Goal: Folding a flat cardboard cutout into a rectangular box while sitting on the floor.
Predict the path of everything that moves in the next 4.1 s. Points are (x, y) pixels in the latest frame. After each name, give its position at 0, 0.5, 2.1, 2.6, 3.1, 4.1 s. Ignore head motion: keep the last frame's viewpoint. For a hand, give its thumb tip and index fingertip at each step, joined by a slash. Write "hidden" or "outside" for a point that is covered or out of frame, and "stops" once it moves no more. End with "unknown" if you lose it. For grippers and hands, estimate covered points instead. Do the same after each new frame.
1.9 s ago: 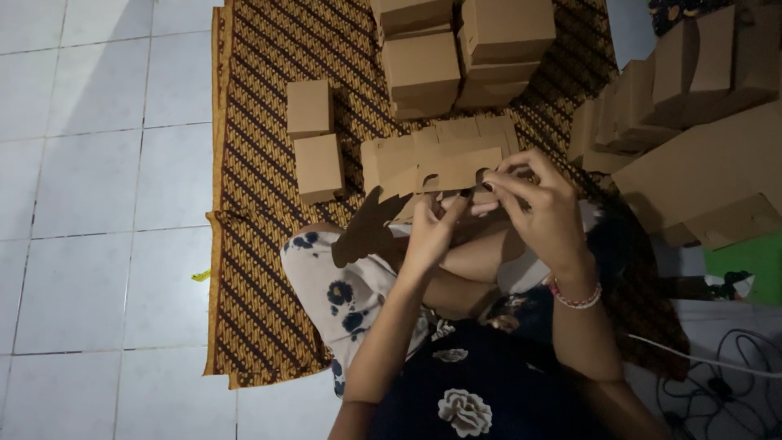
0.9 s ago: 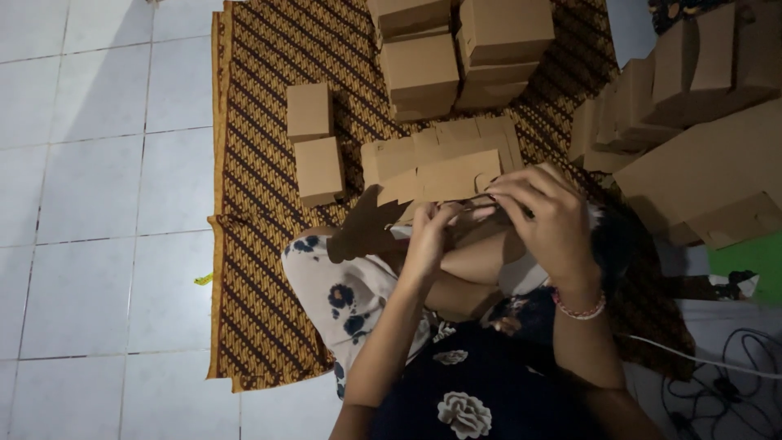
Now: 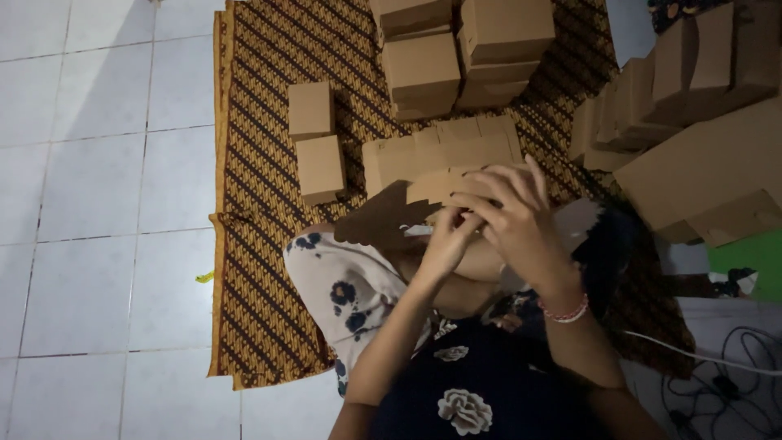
brown cardboard box cutout: (434, 198) (437, 206) (456, 191) (446, 203) (444, 203) (433, 207)
left hand: (478, 216)/(481, 208) (468, 206)/(476, 196) (466, 195)/(456, 189) (440, 214)/(454, 194) (440, 218)/(444, 199) (436, 211)/(449, 193)
right hand: (472, 210)/(459, 195) (490, 190)/(486, 191) (496, 177)/(496, 175) (489, 178)/(485, 178) (484, 177)/(479, 179) (470, 196)/(467, 192)

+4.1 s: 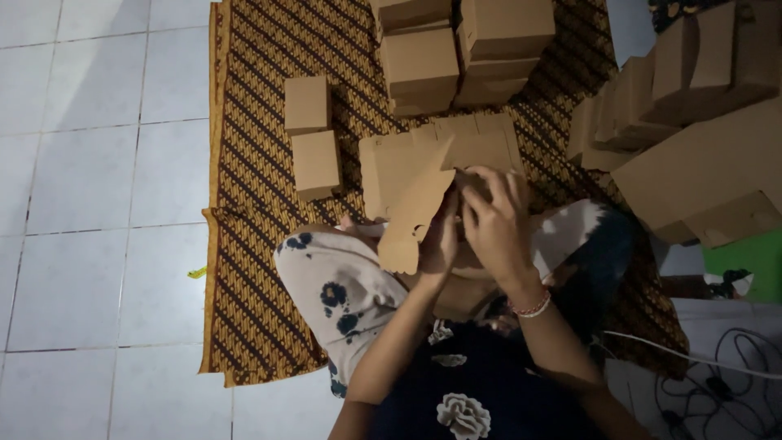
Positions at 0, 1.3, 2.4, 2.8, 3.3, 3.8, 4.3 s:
brown cardboard box cutout: (428, 205) (436, 204) (453, 191) (462, 190) (450, 191) stops
left hand: (431, 209)/(444, 191) (468, 213)/(458, 208) (444, 178)/(445, 179) (452, 182)/(450, 164) (460, 193)/(460, 171) stops
right hand: (466, 195)/(463, 191) (466, 180)/(460, 182) (487, 169)/(490, 174) (485, 171)/(494, 177) (478, 169)/(485, 174) (475, 174)/(479, 176) (478, 176)/(482, 177)

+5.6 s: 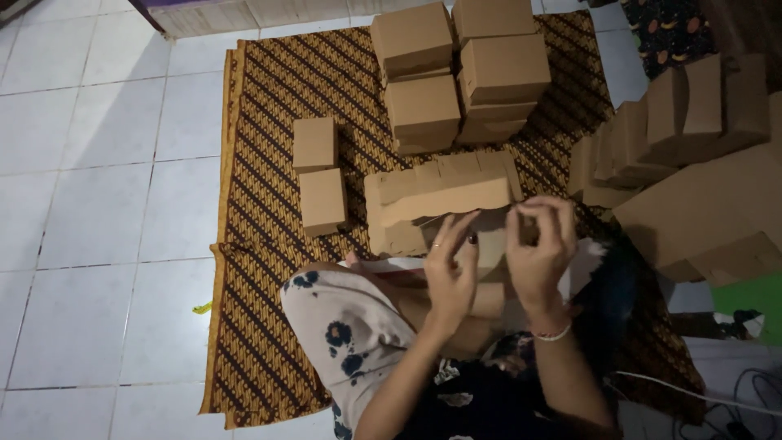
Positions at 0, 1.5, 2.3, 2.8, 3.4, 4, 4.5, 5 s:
brown cardboard box cutout: (470, 226) (464, 222) (473, 242) (467, 245) (465, 240) (465, 244) (467, 240) (465, 234)
left hand: (476, 235)/(476, 212) (425, 234)/(408, 198) (443, 255)/(434, 211) (422, 225)/(413, 200) (436, 224)/(427, 195) (437, 229)/(424, 189) (491, 246)/(474, 242) (466, 238)/(466, 232)
right hand: (517, 205)/(516, 211) (545, 223)/(595, 164) (504, 214)/(486, 189) (504, 218)/(486, 208) (480, 227)/(475, 216) (479, 219)/(479, 216) (483, 214)/(486, 211) (489, 216)/(488, 216)

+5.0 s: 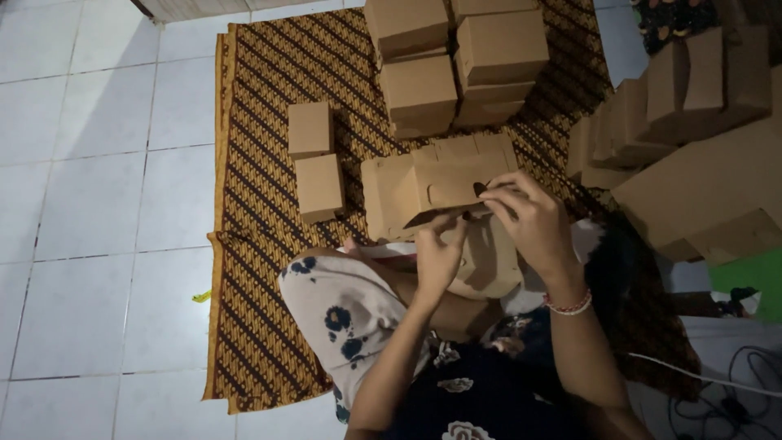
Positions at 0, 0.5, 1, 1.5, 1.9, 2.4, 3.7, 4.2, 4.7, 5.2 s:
brown cardboard box cutout: (462, 218) (461, 217) (458, 213) (454, 211) (459, 212) (457, 208) (415, 202) (419, 202) (423, 200) (452, 208)
left hand: (463, 221)/(462, 216) (464, 212)/(466, 207) (461, 213)/(461, 203) (459, 213)/(464, 210) (472, 213)/(469, 206) (468, 224)/(461, 211) (417, 198)/(412, 196) (416, 197)/(419, 195) (429, 198)/(418, 192) (470, 226)/(466, 225)
right hand: (485, 198)/(484, 198) (483, 198)/(487, 201) (481, 203)/(488, 207) (477, 209)/(482, 209) (482, 208)/(485, 207) (482, 209)/(483, 208) (472, 226)/(464, 184) (475, 227)/(475, 206) (481, 219)/(485, 216) (485, 199)/(489, 204)

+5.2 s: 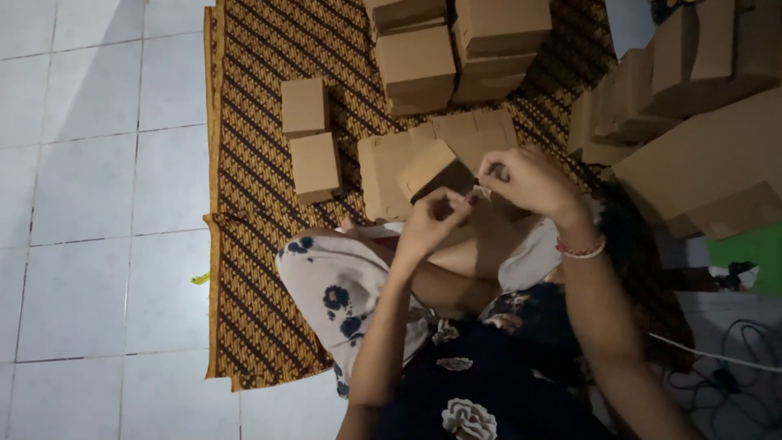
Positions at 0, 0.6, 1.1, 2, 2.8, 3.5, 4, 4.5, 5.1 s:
brown cardboard box cutout: (450, 189) (448, 206) (447, 204) (444, 199) (445, 196) (451, 190) (448, 180) (464, 189) (465, 205)
left hand: (468, 207)/(464, 207) (471, 190)/(482, 190) (468, 185)/(481, 182) (462, 192)/(470, 195) (469, 189)/(474, 198) (454, 174)/(455, 190) (408, 176)/(414, 181) (403, 180)/(410, 176) (398, 178)/(419, 181)
right hand: (483, 180)/(487, 184) (479, 159)/(491, 162) (474, 172)/(486, 167) (475, 174)/(483, 171) (478, 183)/(486, 177) (466, 188)/(474, 182) (504, 180)/(535, 129) (513, 172)/(509, 134) (534, 178)/(536, 125)

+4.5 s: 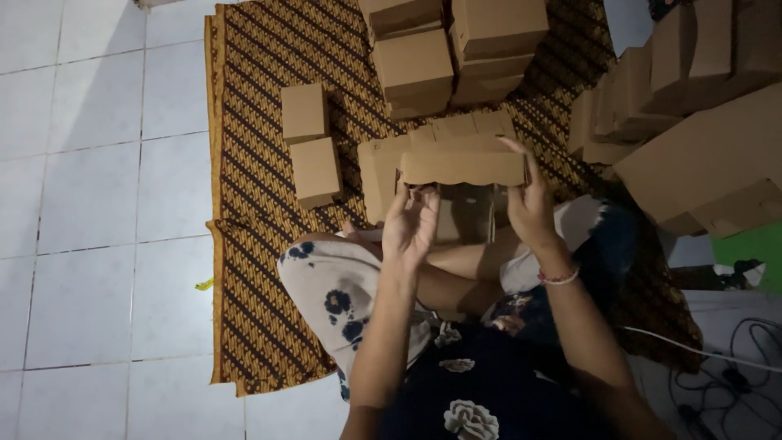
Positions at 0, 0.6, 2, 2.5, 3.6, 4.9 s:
brown cardboard box cutout: (462, 189) (462, 205) (447, 178) (429, 186) (406, 192) (440, 171)
left hand: (401, 182)/(408, 177) (395, 179)/(416, 182) (402, 203)/(360, 172) (402, 194)/(356, 172) (390, 192)/(353, 194) (387, 188)/(374, 162)
right hand: (510, 172)/(504, 134) (531, 177)/(531, 124) (532, 170)/(537, 129) (490, 196)/(488, 166) (448, 236)/(439, 182) (460, 218)/(497, 174)

